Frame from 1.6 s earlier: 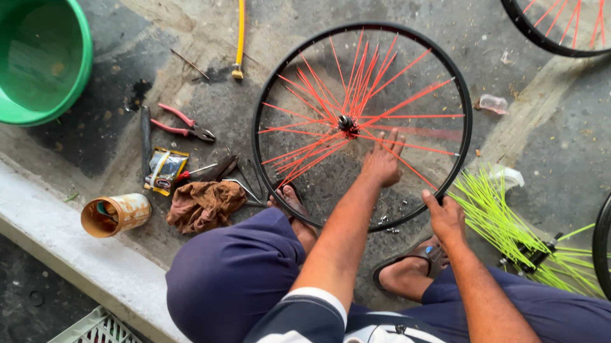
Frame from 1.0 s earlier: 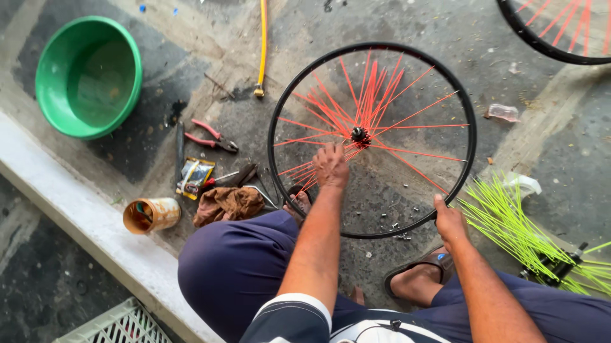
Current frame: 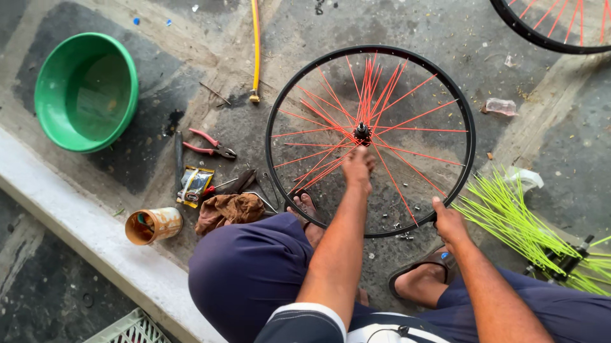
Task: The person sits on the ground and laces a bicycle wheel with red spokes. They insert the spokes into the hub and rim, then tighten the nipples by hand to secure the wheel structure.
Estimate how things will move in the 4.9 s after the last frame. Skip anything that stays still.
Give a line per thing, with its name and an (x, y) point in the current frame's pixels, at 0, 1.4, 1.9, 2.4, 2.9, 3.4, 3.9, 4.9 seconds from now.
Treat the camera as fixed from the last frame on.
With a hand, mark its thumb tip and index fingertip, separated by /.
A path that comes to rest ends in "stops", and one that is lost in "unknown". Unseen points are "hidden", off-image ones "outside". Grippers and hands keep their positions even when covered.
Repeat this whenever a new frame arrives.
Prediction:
left hand: (362, 146)/(359, 150) (409, 191)/(408, 193) (426, 199)/(424, 210) (434, 187)/(436, 197) (437, 185)/(440, 192) (437, 185)/(440, 194) (437, 188)/(440, 197) (440, 196)/(440, 202)
right hand: (435, 198)/(435, 219) (442, 200)/(447, 217) (461, 212)/(462, 205) (467, 204)/(468, 199) (461, 202)/(463, 200) (450, 206)/(453, 199) (452, 208)/(457, 201) (441, 208)/(446, 202)

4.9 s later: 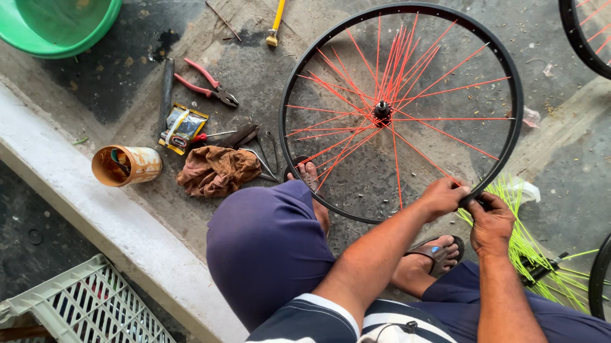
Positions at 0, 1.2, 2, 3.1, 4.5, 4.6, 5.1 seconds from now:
black bicycle wheel with red spokes: (391, 112) (397, 111) (391, 113) (375, 99) (367, 102) (368, 105) (368, 109)
left hand: (472, 190)/(466, 195) (470, 190)/(468, 187) (468, 185)/(464, 180) (274, 97)/(265, 88) (267, 96)/(258, 79) (275, 81)/(268, 61) (280, 47)/(278, 34)
right hand: (469, 202)/(475, 196) (465, 209)/(464, 196) (461, 197)/(459, 192) (440, 171)/(436, 178) (430, 172)/(430, 181) stops

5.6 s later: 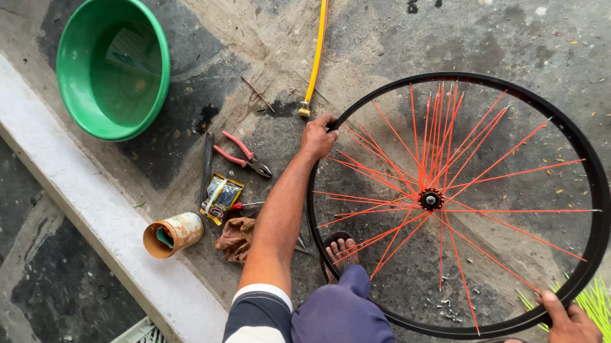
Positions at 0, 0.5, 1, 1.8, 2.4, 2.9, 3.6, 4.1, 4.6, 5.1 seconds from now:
black bicycle wheel with red spokes: (444, 201) (448, 208) (453, 212) (450, 210) (451, 212) (442, 213) (442, 213) (438, 206) (443, 213) (446, 215)
left hand: (338, 132)/(335, 123) (359, 116)/(362, 101) (381, 103)/(395, 90) (407, 90)/(408, 79) (412, 89)/(411, 82) (402, 91)/(413, 82) (471, 81)/(495, 68) (505, 70)/(504, 74) (505, 77)/(506, 82) (563, 104)/(565, 112)
right hand: (546, 292)/(543, 300) (551, 295)/(550, 303) (554, 299)/(555, 307) (555, 303)/(557, 307) (552, 304)/(555, 309) (548, 305)/(552, 314) (546, 307)/(553, 309) (538, 298)/(543, 297) (547, 308)/(552, 306) (552, 311)/(556, 309)

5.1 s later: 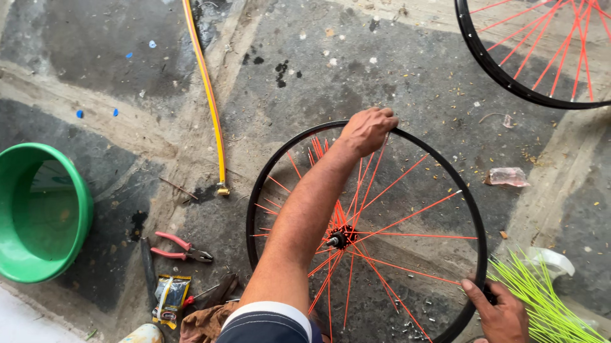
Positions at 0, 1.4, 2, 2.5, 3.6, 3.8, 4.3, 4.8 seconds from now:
black bicycle wheel with red spokes: (353, 238) (372, 198) (367, 199) (362, 206) (365, 205) (374, 203) (368, 204) (380, 206)
left hand: (384, 125)/(390, 129) (277, 263)/(270, 259) (278, 252)/(272, 248) (296, 314)/(295, 298) (298, 313)/(299, 297) (299, 311)/(302, 293) (331, 280)/(339, 261) (475, 284)/(468, 278)
right hand: (467, 285)/(473, 280) (520, 232)/(518, 235) (507, 226)/(504, 231) (504, 232)/(499, 234) (505, 244)/(503, 246) (504, 252)/(505, 249) (506, 255)/(510, 261) (524, 270)/(522, 263)

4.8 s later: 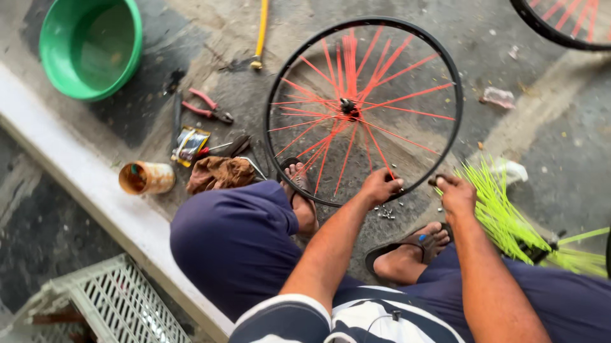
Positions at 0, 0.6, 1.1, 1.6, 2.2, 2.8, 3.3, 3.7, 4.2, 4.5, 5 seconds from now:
left hand: (403, 182)/(399, 181) (411, 170)/(401, 167) (410, 167)/(405, 164) (412, 168)/(408, 165) (412, 166)/(411, 166) (413, 166)/(410, 166) (411, 164)/(410, 166) (412, 165)/(409, 166) stops
right hand: (438, 182)/(439, 178) (425, 187)/(424, 185) (431, 182)/(434, 179) (435, 174)/(435, 173) (430, 188)/(434, 184) (427, 184)/(432, 180) (425, 184)/(426, 181) (430, 181)/(424, 187) (434, 185)/(427, 189) stops

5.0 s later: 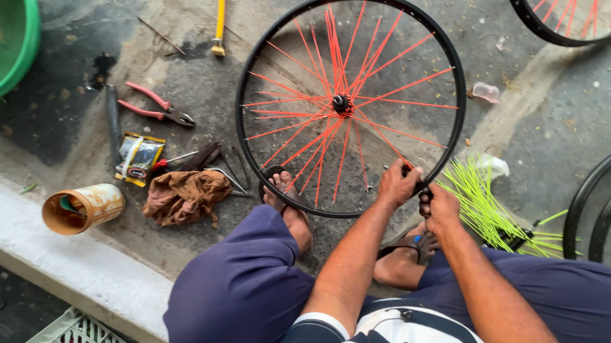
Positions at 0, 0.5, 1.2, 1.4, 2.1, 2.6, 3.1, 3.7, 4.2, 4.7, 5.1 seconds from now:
left hand: (420, 170)/(412, 170) (421, 167)/(415, 169) (415, 158)/(411, 169) (414, 159)/(411, 169) (411, 157)/(409, 169) (411, 156)/(408, 169) (404, 154)/(403, 167) (385, 146)/(378, 152) (331, 143)/(328, 139) (326, 137)/(325, 136) (358, 139)/(346, 141)
right hand: (432, 184)/(427, 189) (428, 188)/(432, 182) (427, 188)/(432, 182) (427, 188)/(432, 182) (424, 188)/(429, 182) (424, 187)/(428, 181) (423, 188)/(428, 183) (422, 185)/(425, 181) (414, 184)/(413, 196) (402, 190)/(405, 200) (400, 185)/(401, 195)

